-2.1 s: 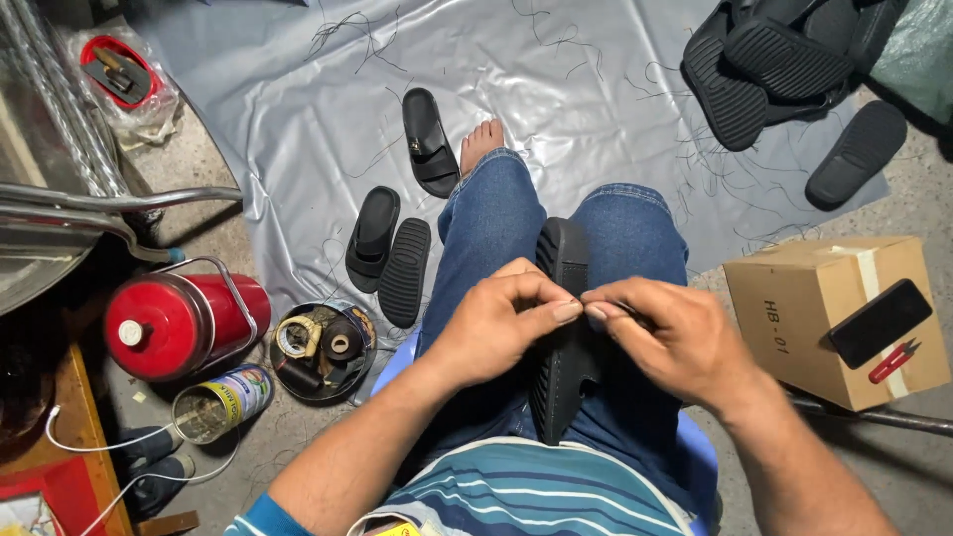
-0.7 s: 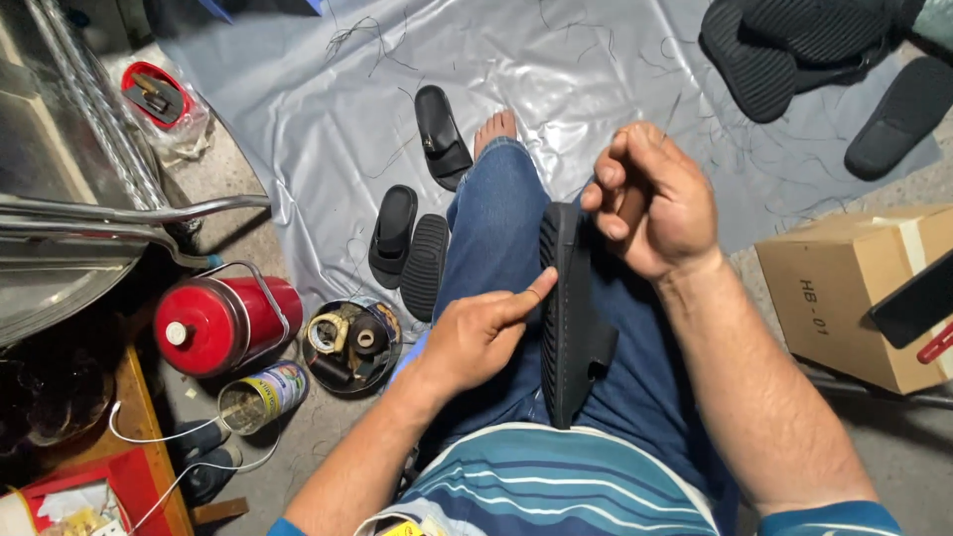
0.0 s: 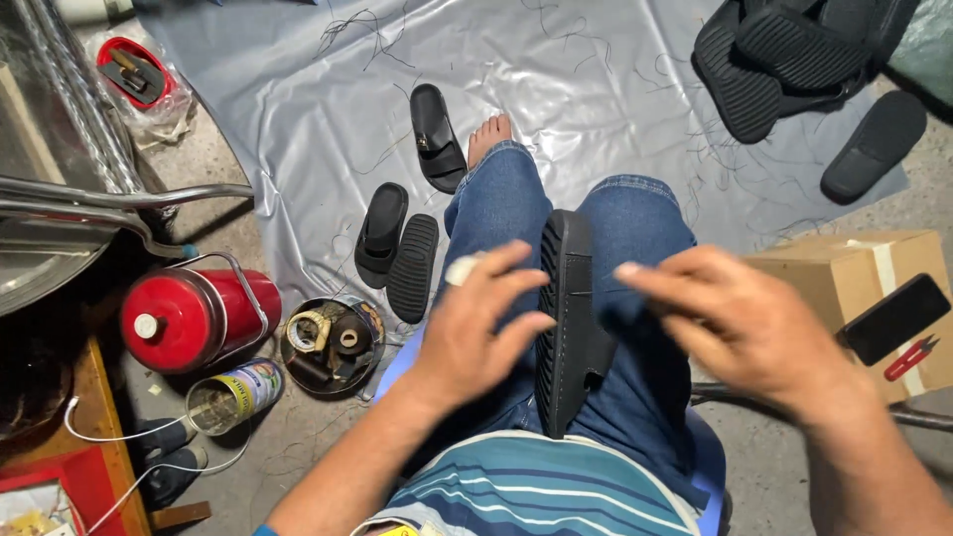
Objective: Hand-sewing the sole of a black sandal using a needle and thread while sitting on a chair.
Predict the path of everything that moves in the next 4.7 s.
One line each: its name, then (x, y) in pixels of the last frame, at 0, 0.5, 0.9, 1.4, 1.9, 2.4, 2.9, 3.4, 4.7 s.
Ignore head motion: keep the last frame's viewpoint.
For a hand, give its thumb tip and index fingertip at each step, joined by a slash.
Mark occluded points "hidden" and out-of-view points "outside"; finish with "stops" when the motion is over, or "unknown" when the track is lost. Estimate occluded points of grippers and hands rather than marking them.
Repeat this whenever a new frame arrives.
metal sewing needle (hook awl): hidden (580, 278) hidden hidden hidden hidden (640, 296) (612, 283) hidden
black sewing thread: hidden hidden hidden hidden hidden hidden hidden (594, 310) (596, 238)
left hand: (540, 313)/(530, 273) (561, 320)/(549, 286) (566, 323)/(562, 291) (562, 323)/(560, 289) (533, 317)/(546, 314) (523, 307)/(582, 252) (577, 297)/(584, 285) (572, 331)/(571, 322) (529, 307)/(558, 273)
right hand: (673, 311)/(631, 267) (625, 303)/(580, 277) (617, 311)/(584, 273) (586, 289)/(601, 286) (608, 310)/(576, 274) (628, 320)/(588, 272) (650, 320)/(624, 251) (612, 299)/(613, 283) (668, 163)/(655, 178)

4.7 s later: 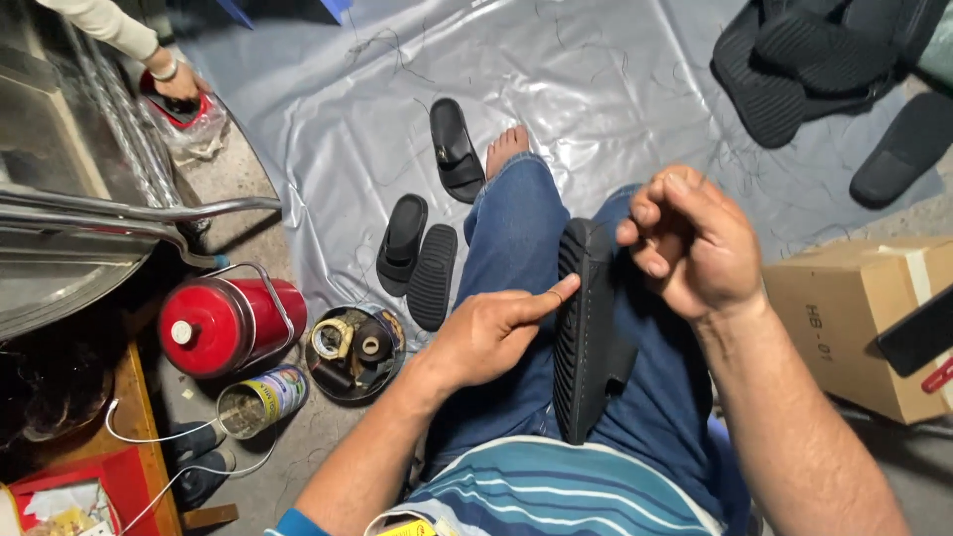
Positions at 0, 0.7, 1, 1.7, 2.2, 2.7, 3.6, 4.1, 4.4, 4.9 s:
metal sewing needle (hook awl): hidden (590, 289) (590, 288) (584, 283) (580, 279) (594, 282) (624, 287) (609, 303) (712, 233) (726, 147)
black sewing thread: (608, 253) hidden hidden hidden hidden hidden (594, 287) (602, 271) (607, 261) (614, 245)
left hand: (542, 321)/(570, 288) (576, 338)/(563, 289) (575, 331)/(562, 292) (575, 328)/(569, 296) (511, 314)/(524, 311) (555, 313)/(586, 267) (580, 293)/(585, 280) (579, 346)/(582, 338) (553, 318)/(559, 275) (558, 340)/(575, 277)
right hand: (677, 180)/(665, 195) (645, 326)/(601, 285) (642, 310)/(593, 282) (618, 303)/(589, 279) (625, 306)/(596, 277) (622, 316)/(594, 281) (612, 282)/(597, 282) (619, 315)/(622, 306) (666, 259)/(661, 269) (695, 163)/(673, 182)

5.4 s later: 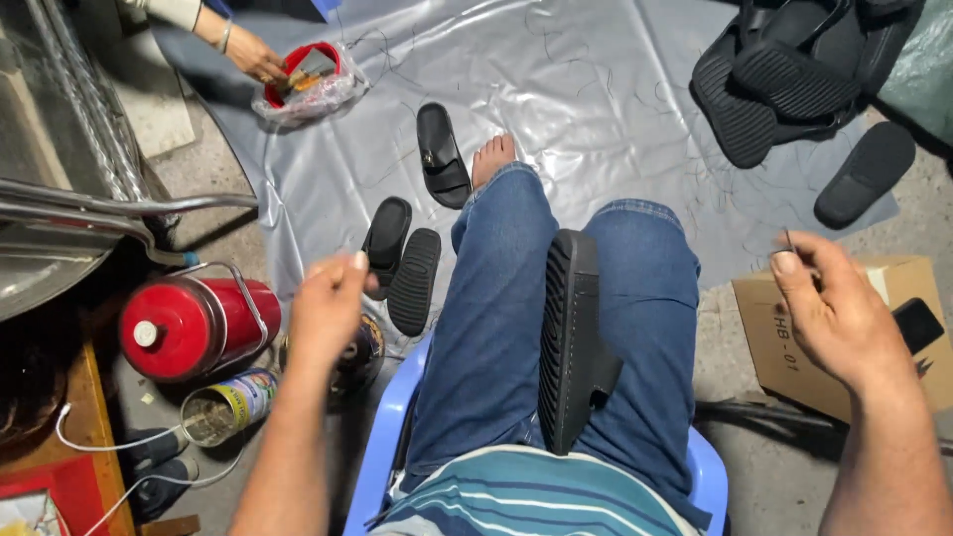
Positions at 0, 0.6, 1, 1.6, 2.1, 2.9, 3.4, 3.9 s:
metal sewing needle (hook awl): (789, 244) (582, 279) hidden hidden hidden (661, 301) (606, 301) (722, 162)
black sewing thread: hidden hidden hidden hidden hidden (617, 288) (619, 265) (620, 239)
left hand: (368, 260)/(383, 282) (568, 322)/(559, 288) (574, 319)/(570, 289) (530, 314)/(538, 299) (545, 290)/(549, 260) (589, 296)/(599, 282) (575, 330)/(577, 320) (509, 361)/(542, 350)
right hand: (774, 260)/(755, 253) (636, 301)/(586, 275) (629, 302)/(592, 270) (609, 301)/(588, 271) (618, 307)/(587, 277) (680, 321)/(644, 252) (606, 313)/(616, 297) (691, 200)/(683, 211)

